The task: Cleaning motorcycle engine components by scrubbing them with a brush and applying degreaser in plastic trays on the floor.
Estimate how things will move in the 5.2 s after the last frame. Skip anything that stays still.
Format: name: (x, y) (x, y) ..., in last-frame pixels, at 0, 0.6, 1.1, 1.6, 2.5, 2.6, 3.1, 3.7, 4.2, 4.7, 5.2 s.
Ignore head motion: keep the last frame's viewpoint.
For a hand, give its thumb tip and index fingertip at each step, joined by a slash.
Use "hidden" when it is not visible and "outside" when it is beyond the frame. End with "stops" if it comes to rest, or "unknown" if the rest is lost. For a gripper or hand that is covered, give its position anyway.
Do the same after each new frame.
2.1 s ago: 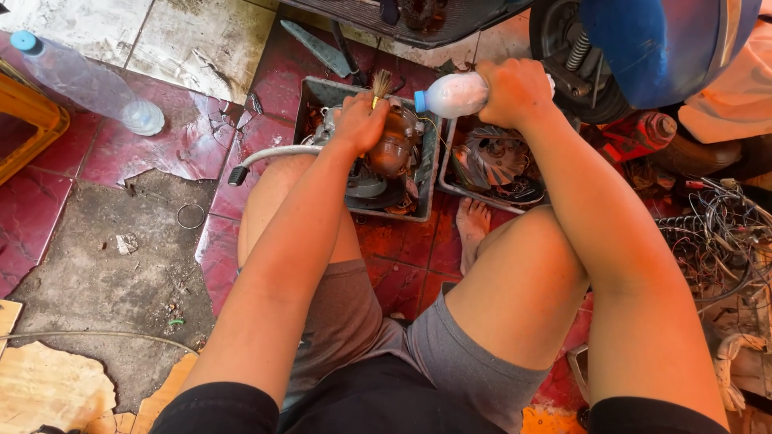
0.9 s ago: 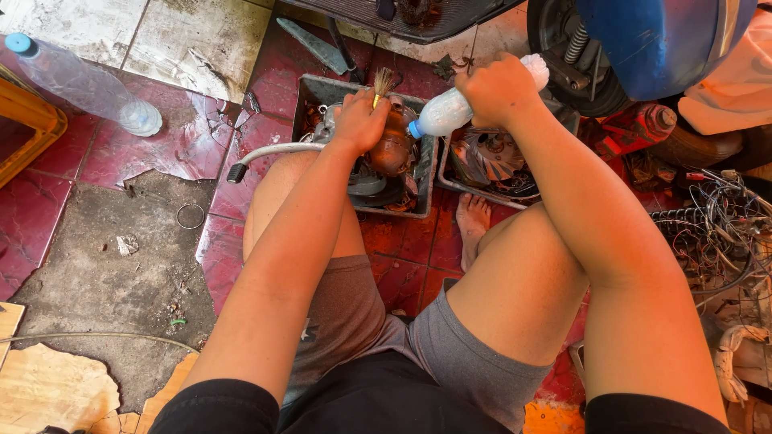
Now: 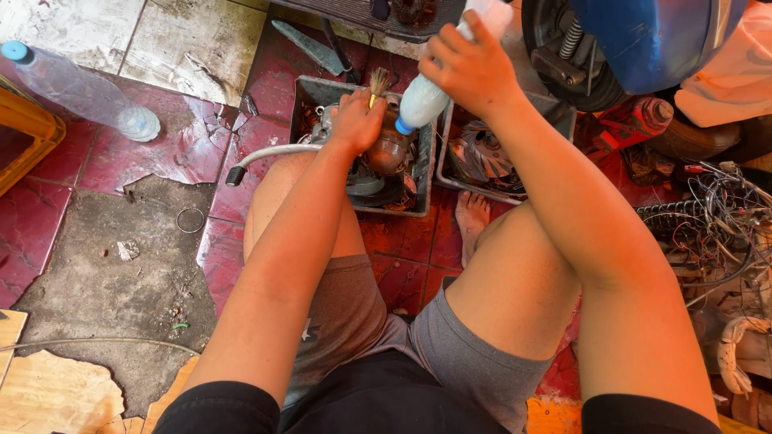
crumpled soap bottle with blue cap: (449, 70) (497, 29) (502, 55) (474, 65) (482, 155) (481, 152) (469, 140) (464, 131) (463, 129) (462, 126) (458, 124)
right hand: (438, 48)/(436, 52) (464, 30)/(470, 28) (456, 40)/(477, 39) (450, 74)/(452, 36) (475, 176)/(485, 174) (473, 174)/(485, 171) (458, 158)/(473, 156) (451, 148)/(463, 147) (449, 146)/(464, 144) (444, 144)/(461, 143) (439, 142)/(454, 146)

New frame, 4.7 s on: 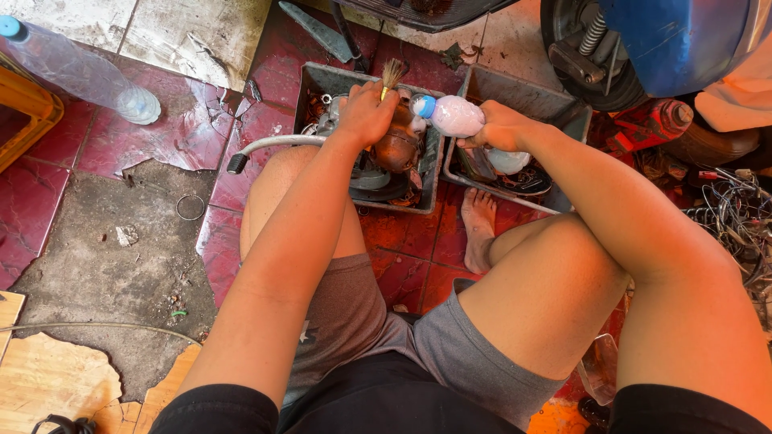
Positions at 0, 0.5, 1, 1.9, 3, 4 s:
left hand: (398, 91)/(384, 83) (399, 92)/(386, 84) (399, 93)/(388, 88) (399, 94)/(390, 98) stops

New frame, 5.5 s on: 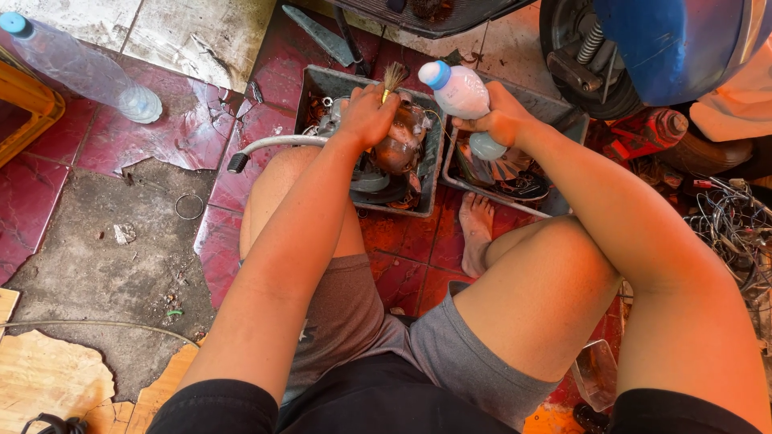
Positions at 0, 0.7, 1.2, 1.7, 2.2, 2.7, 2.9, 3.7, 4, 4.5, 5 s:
crumpled soap bottle with blue cap: (469, 104) (467, 105) (465, 105) (467, 107) (463, 134) (585, 108) (582, 203) hidden hidden (564, 282) (564, 282)
yellow-handled brush: (387, 93) (387, 95) (388, 95) (388, 94) (386, 95) (385, 96) (384, 95) (392, 94) (390, 95) (386, 102) (477, 105)
left hand: (399, 95)/(390, 101) (399, 95)/(390, 97) (400, 96)/(391, 97) (399, 96)/(389, 93) (396, 94)/(384, 87) (394, 97)/(381, 88) (395, 95)/(380, 86) (400, 100)/(392, 88) (397, 102)/(384, 88) (399, 99)/(398, 120) (400, 77)/(390, 90)
right hand: (447, 121)/(458, 116) (445, 123)/(458, 119) (442, 122)/(456, 121) (448, 127)/(460, 124) (466, 146)/(473, 144) (551, 120)/(564, 110) (562, 184)/(569, 187) (560, 114)/(558, 108) (443, 117)/(444, 111) (377, 148)/(391, 134) (484, 124)/(480, 107)

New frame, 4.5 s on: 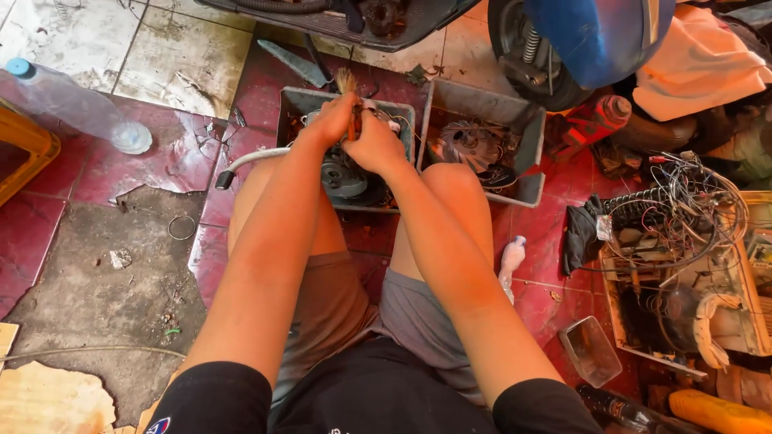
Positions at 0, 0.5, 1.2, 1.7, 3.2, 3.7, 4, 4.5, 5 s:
yellow-handled brush: (350, 101) (427, 92) (404, 110) (401, 110) (405, 103) (386, 112) (382, 109) (363, 134) (370, 137)
metal engine cover with kick-start lever: (352, 142) (356, 139) (351, 140) (352, 141) (352, 149) (350, 151) (345, 156) (339, 161) (338, 168)
left hand: (360, 96)/(364, 118) (356, 74)/(355, 93) (364, 88)/(362, 105) (362, 101)/(359, 109) (357, 103)/(352, 107) (230, 143)/(215, 161) (217, 149)/(232, 160) (236, 137)/(231, 143) (246, 143)/(240, 151)
right hand: (346, 142)/(359, 130) (436, 107)/(430, 94) (411, 105)/(401, 106) (405, 100)/(398, 108) (396, 108)/(394, 118) (378, 127)/(381, 137) (373, 119)/(371, 119) (356, 136)/(364, 146) (363, 146)/(375, 159)

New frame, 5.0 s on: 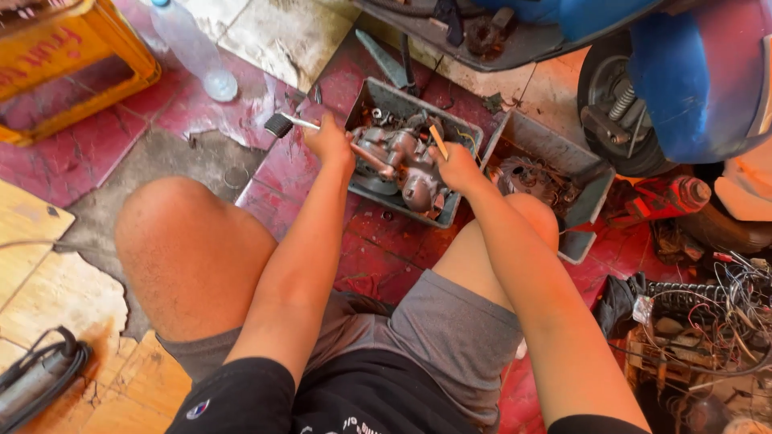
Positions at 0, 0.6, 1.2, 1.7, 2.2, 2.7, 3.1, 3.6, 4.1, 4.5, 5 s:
yellow-handled brush: (439, 143) (432, 130) (423, 106) (467, 110) (424, 129) (448, 123) (473, 135) (466, 127) (479, 110) (475, 109) (451, 120)
metal engine cover with kick-start lever: (402, 162) (400, 157) (396, 140) (401, 138) (403, 133) (412, 135) (418, 134) stops
left hand: (325, 115)/(317, 121) (316, 116)/(306, 123) (378, 128)/(365, 139) (388, 145)/(351, 149) (388, 147)/(379, 137) (405, 134)/(379, 130) stops
right hand: (429, 149)/(437, 165) (431, 132)/(434, 154) (417, 108)/(424, 127) (453, 100)/(446, 110) (417, 126)/(418, 131) (446, 114)/(447, 131) (466, 133)/(459, 140) (462, 123)/(456, 130) (477, 106)/(467, 105) (468, 105)/(460, 104) (447, 116)/(439, 115)

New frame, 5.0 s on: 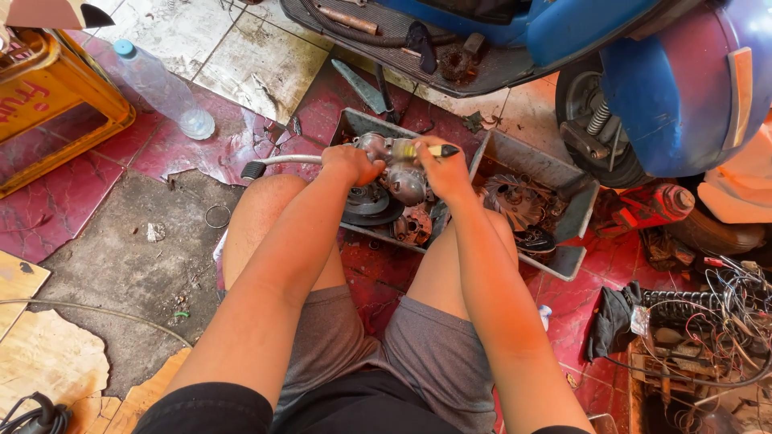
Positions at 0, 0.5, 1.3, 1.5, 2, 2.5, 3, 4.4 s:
yellow-handled brush: (425, 151) (411, 151) (461, 157) (448, 157) (451, 163) (445, 171) (440, 177) (457, 155)
metal engine cover with kick-start lever: (396, 166) (394, 166) (409, 162) (406, 162) (406, 162) (405, 162) (406, 161) (377, 164)
left hand: (382, 162)/(357, 161) (381, 161)/(356, 160) (386, 162)/(359, 160) (386, 162)/(361, 162) (386, 159)/(360, 162) (387, 160)/(361, 162) (387, 160)/(360, 163) (349, 167)/(322, 173)
right hand: (420, 148)/(413, 146) (410, 149)/(412, 159) (450, 159)/(446, 163) (443, 156)/(436, 169) (445, 163)/(441, 172) (437, 166)/(431, 173) (432, 185)/(436, 193) (457, 146)/(453, 153)

